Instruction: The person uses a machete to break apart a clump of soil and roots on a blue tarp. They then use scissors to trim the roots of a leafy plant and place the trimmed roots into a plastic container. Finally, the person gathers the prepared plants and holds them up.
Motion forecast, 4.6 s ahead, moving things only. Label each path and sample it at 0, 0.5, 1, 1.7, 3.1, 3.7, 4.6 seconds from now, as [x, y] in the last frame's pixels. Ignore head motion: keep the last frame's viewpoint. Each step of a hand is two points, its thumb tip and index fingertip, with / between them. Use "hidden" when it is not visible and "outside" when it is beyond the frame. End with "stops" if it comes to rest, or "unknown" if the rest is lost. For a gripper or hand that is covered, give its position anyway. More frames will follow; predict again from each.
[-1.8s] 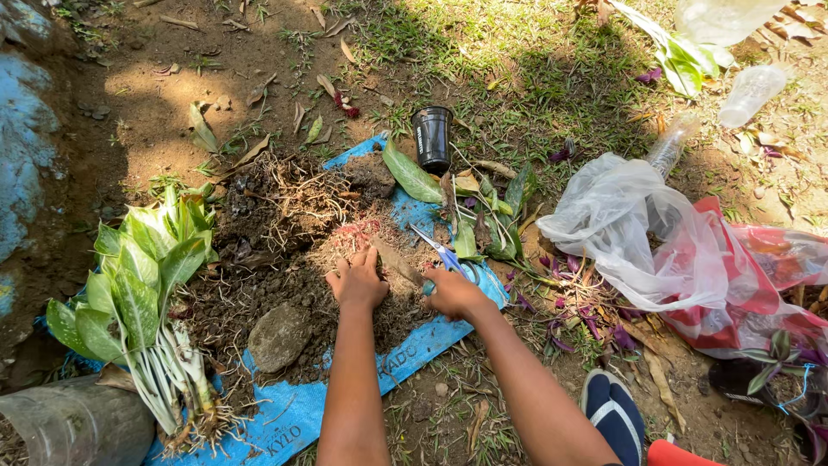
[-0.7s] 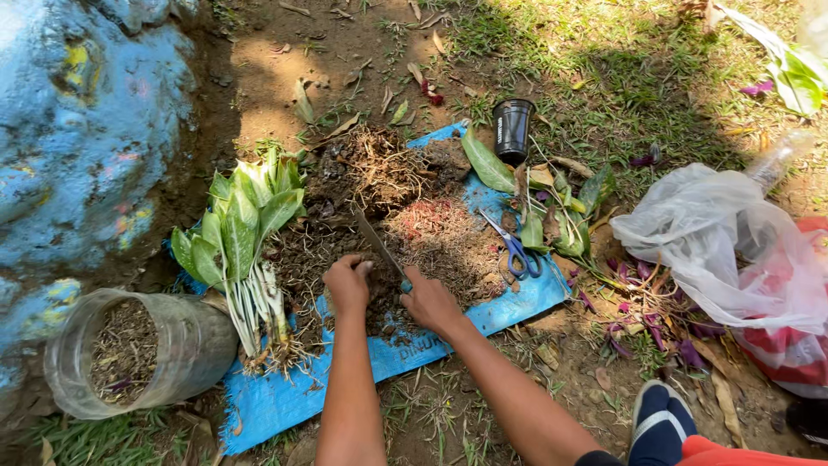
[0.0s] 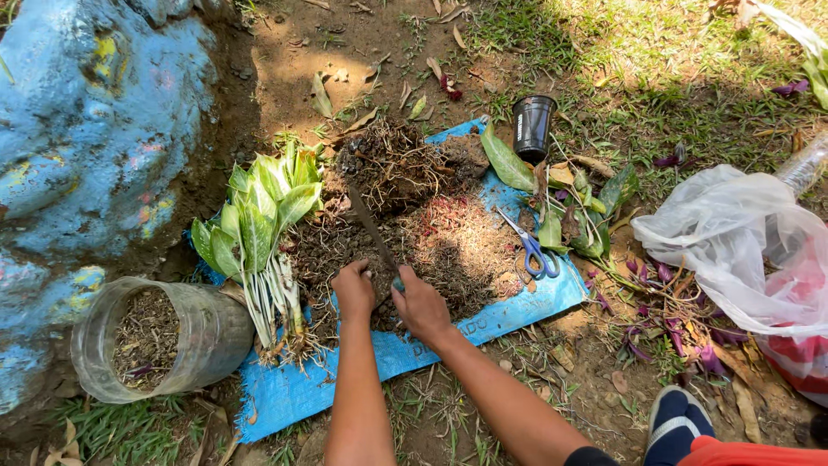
machete with wooden handle: [386, 256] [381, 261] [380, 261] [387, 289] [496, 239] [492, 255] [490, 249]
clump of soil and fine roots: [442, 265] [442, 265] [442, 265] [442, 265] [436, 266] [436, 254] [434, 240]
flat round stone: [378, 283] [377, 283] [377, 283] [375, 291] [355, 287] stops
left hand: [367, 270]/[364, 259] [368, 269]/[362, 261] [367, 270]/[362, 263] [362, 273]/[356, 267] [433, 263]/[399, 227] [411, 260]/[415, 233] [425, 258]/[413, 224]
right hand: [395, 291]/[403, 275] [393, 298]/[401, 282] [393, 298]/[400, 280] [398, 320]/[403, 304] [508, 265]/[507, 238] [498, 277]/[492, 248] [498, 273]/[491, 241]

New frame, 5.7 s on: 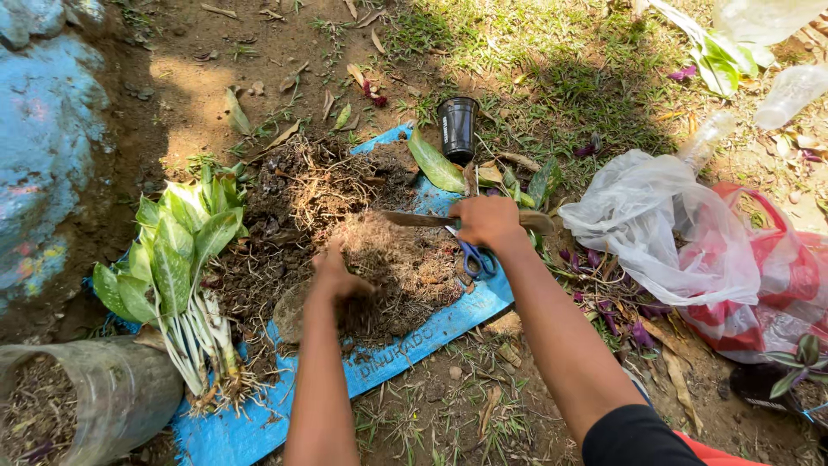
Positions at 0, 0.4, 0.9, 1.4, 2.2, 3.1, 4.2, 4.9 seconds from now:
machete with wooden handle: [440, 221] [437, 268] [464, 266] [462, 286] [432, 268] [435, 275] stops
blue-handled scissors: [468, 252] [468, 252] [468, 252] [468, 252] [468, 252] [457, 243] [404, 303] [403, 301]
small brown root piece: hidden hidden hidden hidden [374, 238] [362, 247] [360, 266] [366, 272]
left hand: [374, 288]/[340, 241] [387, 285]/[356, 242] [396, 297]/[338, 255] [362, 290]/[344, 237] [368, 252]/[369, 252] [363, 249]/[369, 260] [359, 256]/[366, 263] [363, 264]/[370, 263]
right hand: [466, 231]/[452, 218] [458, 267]/[438, 250] [474, 245]/[474, 241] [457, 269]/[437, 252] [427, 282]/[429, 257] [456, 259]/[456, 259] [383, 302]/[417, 304] [381, 304]/[416, 306]

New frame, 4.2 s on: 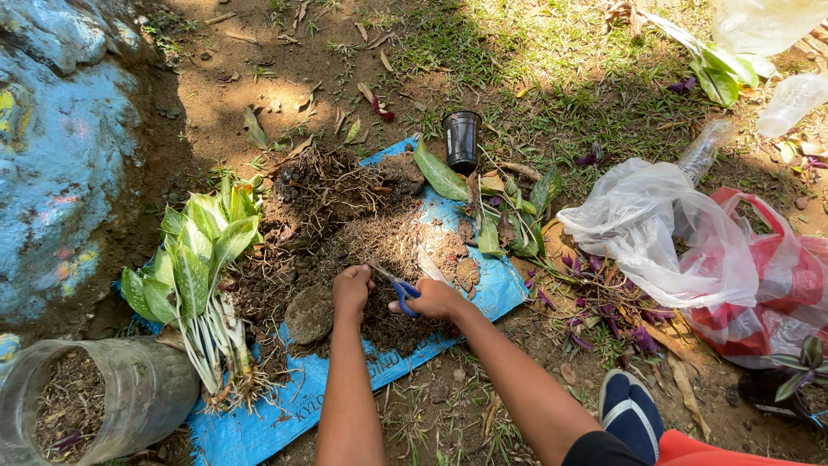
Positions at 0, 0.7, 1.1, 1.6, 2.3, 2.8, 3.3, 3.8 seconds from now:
left hand: [368, 263]/[375, 270] [371, 272]/[379, 271] [363, 268]/[368, 271] [369, 272]/[368, 274] [365, 272]/[364, 267] [369, 274]/[360, 269] [367, 288]/[363, 280] [368, 268]/[372, 274]

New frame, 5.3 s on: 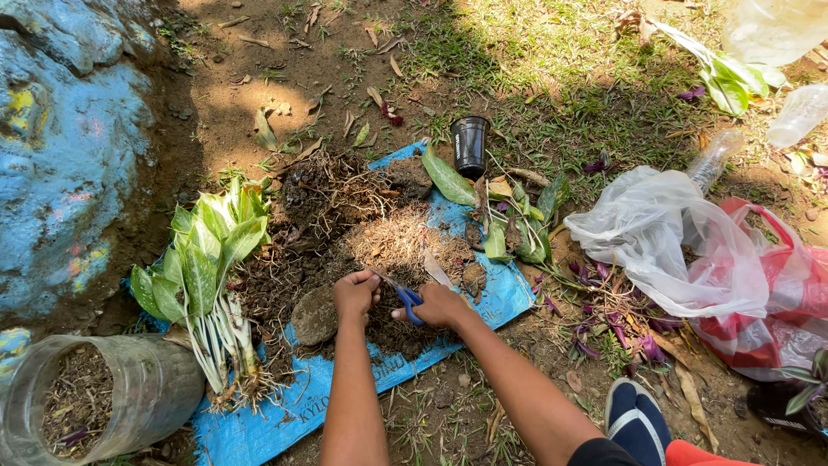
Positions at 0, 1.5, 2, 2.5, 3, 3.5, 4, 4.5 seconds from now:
machete with wooden handle: [439, 272] [439, 272] [457, 295] [418, 261] [356, 274] [342, 280] stops
blue-handled scissors: [404, 295] [437, 263] [443, 253] stops
flat round stone: [316, 315] [316, 315] [316, 315] [315, 313] [338, 296] [336, 303] [338, 311] [341, 310]
left hand: [377, 277]/[375, 273] [414, 309]/[399, 301] [408, 333]/[405, 312] [352, 282]/[339, 266] [330, 295]/[322, 284] [334, 295]/[322, 287] [336, 298]/[327, 286] [329, 297]/[326, 290]
right hand: [393, 317]/[429, 316] [448, 268]/[450, 265] [450, 314]/[462, 286] [406, 280]/[422, 259] [366, 312]/[375, 295] [359, 320]/[367, 303] [358, 322]/[370, 311] [358, 318]/[368, 304]

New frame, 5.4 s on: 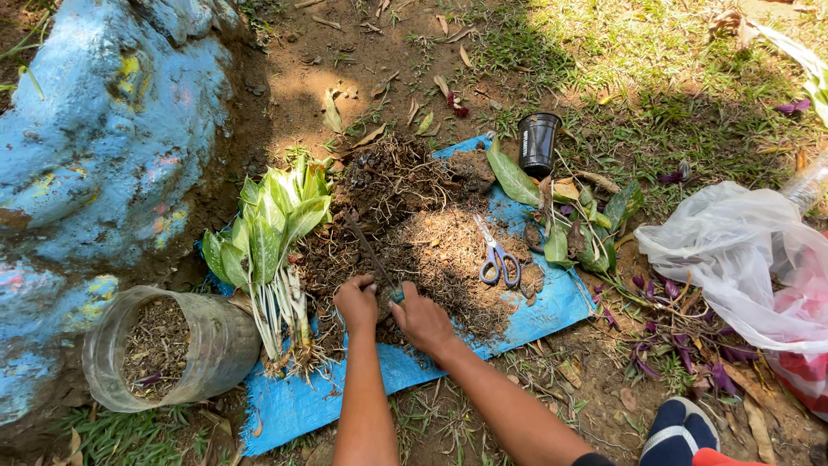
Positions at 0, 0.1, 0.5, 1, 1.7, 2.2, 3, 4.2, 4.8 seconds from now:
machete with wooden handle: [383, 269] [384, 275] [383, 266] [380, 271] [391, 295] [470, 274] [488, 267] [478, 253] [491, 252]
left hand: [373, 284]/[369, 276] [372, 286]/[369, 278] [370, 282]/[363, 273] [370, 283]/[360, 275] [368, 283]/[358, 274] [426, 261]/[399, 233] [426, 259]/[408, 258] [437, 268]/[383, 233] [450, 278]/[395, 242]
right hand: [395, 307]/[408, 294] [396, 312]/[409, 300] [395, 305]/[407, 291] [395, 308]/[407, 294] [398, 320]/[414, 312] [462, 302]/[473, 294] [495, 301]/[501, 285] [490, 273]/[479, 255] [520, 275]/[499, 252]

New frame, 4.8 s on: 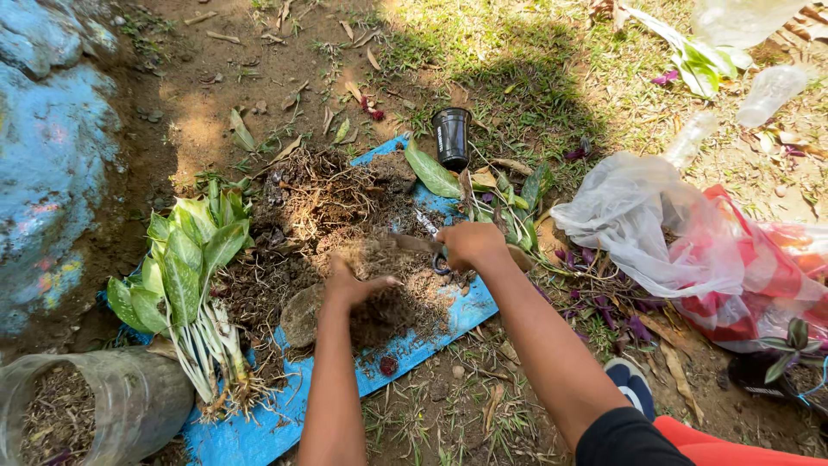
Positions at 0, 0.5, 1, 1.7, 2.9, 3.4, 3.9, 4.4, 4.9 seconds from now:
machete with wooden handle: [430, 246] [433, 277] [447, 262] [425, 236] [415, 259] [411, 253] [429, 261] stops
clear plastic container with soil: [93, 408] [93, 408] [93, 408] [93, 408] [93, 408] [93, 408] [93, 408] [114, 391] [118, 312]
clump of soil and fine roots: [369, 268] [384, 271] [366, 264] [371, 254] [360, 257] stops
left hand: [395, 278]/[337, 252] [394, 311]/[354, 261] [394, 301]/[333, 271] [364, 282]/[331, 246] [371, 306]/[333, 249] [349, 283]/[317, 245] [221, 331]/[184, 310] [192, 347]/[189, 343] [182, 283]/[183, 286]
right hand: [461, 262]/[438, 244] [454, 291]/[434, 276] [473, 271]/[467, 263] [451, 253]/[433, 231] [441, 274]/[417, 253] [426, 281]/[415, 249] [357, 275]/[340, 244] [350, 286]/[336, 250] [338, 279]/[335, 239]

